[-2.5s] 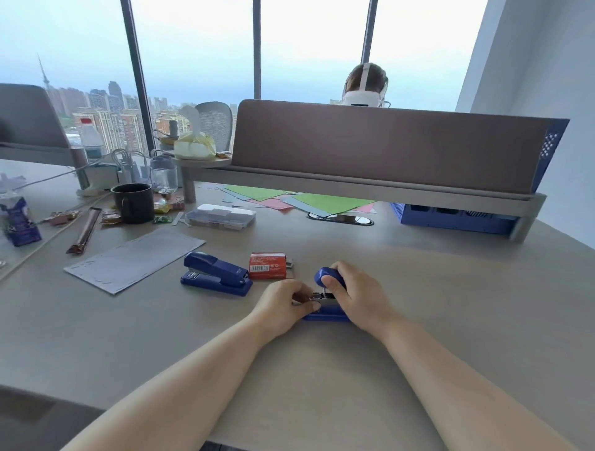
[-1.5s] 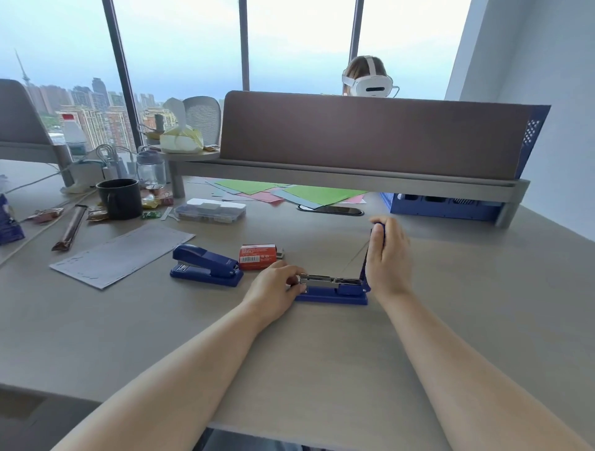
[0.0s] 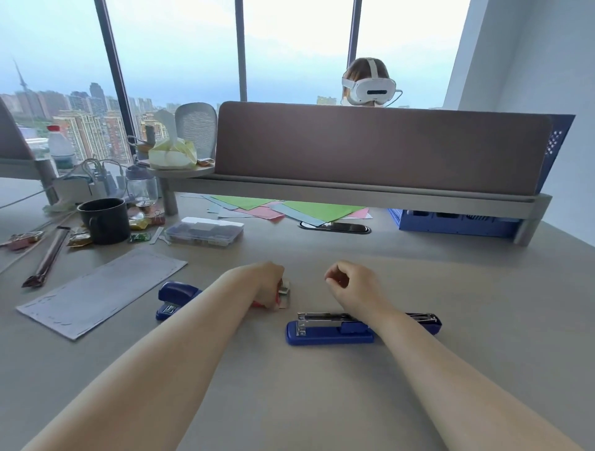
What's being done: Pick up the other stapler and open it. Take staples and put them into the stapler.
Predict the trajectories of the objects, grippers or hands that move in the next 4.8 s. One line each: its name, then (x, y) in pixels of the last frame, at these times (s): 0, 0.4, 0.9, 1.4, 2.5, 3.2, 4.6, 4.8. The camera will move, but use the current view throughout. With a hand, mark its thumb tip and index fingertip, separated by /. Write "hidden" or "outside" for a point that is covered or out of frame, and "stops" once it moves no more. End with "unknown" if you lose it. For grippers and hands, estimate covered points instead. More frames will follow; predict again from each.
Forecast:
red staple box: (273, 297) (289, 266) (289, 268) (288, 289) hidden (280, 286) stops
strip of staples: hidden hidden (306, 270) (324, 268) (322, 308) (320, 314) hidden hidden
left hand: (278, 305)/(279, 279) (304, 291)/(296, 244) (306, 291)/(296, 242) (295, 300)/(292, 281) (315, 325)/(312, 298) (306, 332)/(299, 323) stops
right hand: (328, 279)/(325, 281) (303, 273)/(303, 262) (312, 272)/(313, 267) (326, 276)/(331, 271) (328, 309)/(320, 301) (328, 313)/(320, 310) (329, 305)/(314, 288) (328, 303)/(310, 287)

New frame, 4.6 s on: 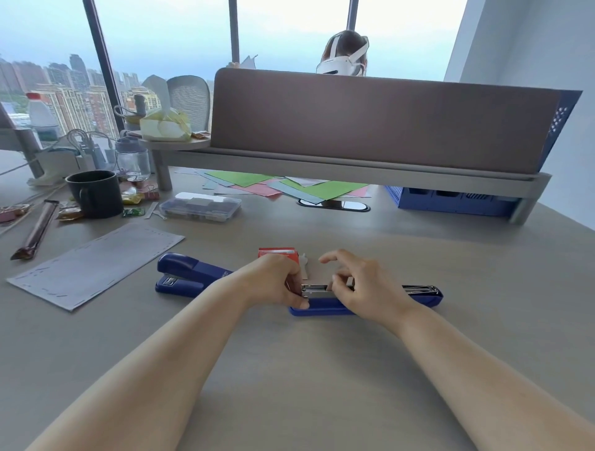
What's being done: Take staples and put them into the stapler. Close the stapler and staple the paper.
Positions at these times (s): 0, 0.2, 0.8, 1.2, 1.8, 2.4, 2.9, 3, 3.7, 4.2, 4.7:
blue stapler: (337, 301) (338, 302) (347, 298) (352, 297) (336, 290) (321, 303) (217, 325) (198, 327) (144, 325) (135, 323) (140, 321)
white paper sheet: (97, 263) (97, 263) (97, 263) (97, 263) (97, 263) (97, 263) (97, 263) (97, 263) (72, 295) (52, 314) (46, 315)
left hand: (309, 306)/(299, 294) (308, 306)/(298, 294) (308, 303)/(305, 293) (310, 299)/(306, 291) (296, 300)/(286, 286) (259, 295)/(258, 277) (114, 309)/(95, 282) (97, 312)/(83, 298) (36, 340)/(58, 341) (49, 359)/(59, 364) (38, 361)/(60, 358)
right hand: (334, 277)/(318, 260) (332, 275)/(315, 259) (402, 310)/(408, 298) (403, 274)/(419, 256) (315, 274)/(333, 275) (297, 322)/(304, 302) (183, 343)/(202, 315) (163, 342)/(182, 314) (96, 327)/(127, 309) (94, 280)/(108, 301) (62, 272)/(85, 294)

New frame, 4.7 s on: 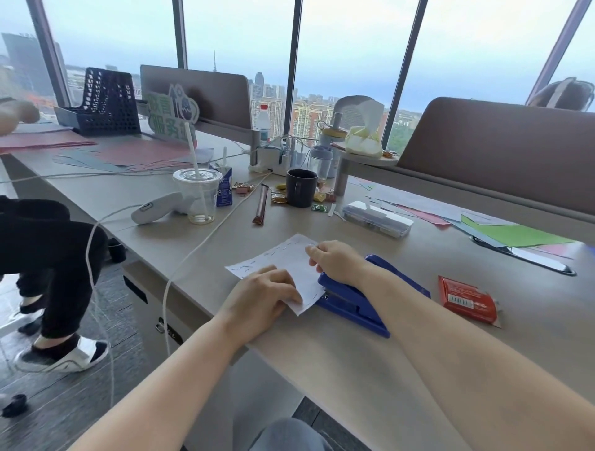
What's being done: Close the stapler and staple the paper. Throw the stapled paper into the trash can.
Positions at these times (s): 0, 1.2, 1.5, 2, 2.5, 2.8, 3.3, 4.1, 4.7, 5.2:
white paper sheet: (284, 271) (290, 276) (291, 278) (284, 274) (277, 258) (281, 252) (378, 284) (591, 377) outside outside
left hand: (285, 302)/(299, 307) (282, 283)/(263, 261) (280, 282)/(262, 258) (317, 324)/(304, 275) (268, 290)/(280, 280) (268, 229)/(271, 229) (367, 204)/(371, 197) outside outside outside
right hand: (306, 244)/(308, 265) (319, 265)/(313, 255) (319, 265)/(312, 253) (312, 234)/(315, 248) (320, 261)/(312, 249) (304, 247)/(302, 242) (415, 219)/(420, 232) outside outside outside

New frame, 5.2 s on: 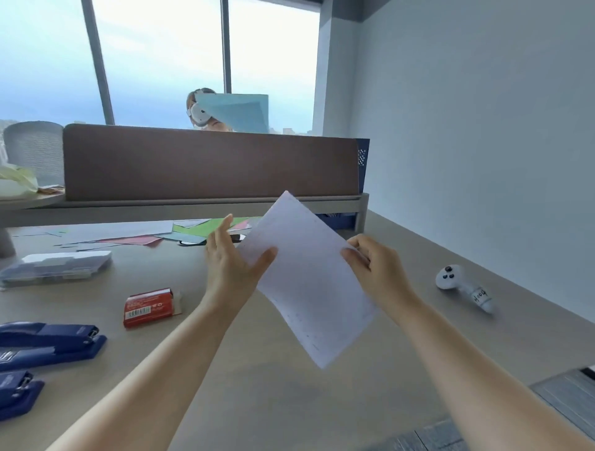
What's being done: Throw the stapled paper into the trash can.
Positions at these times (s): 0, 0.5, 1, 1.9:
white paper sheet: (309, 277) (462, 288) outside outside
left hand: (273, 249)/(235, 215) (421, 296)/(433, 288) outside outside
right hand: (342, 248)/(346, 260) (518, 295)/(528, 273) outside outside

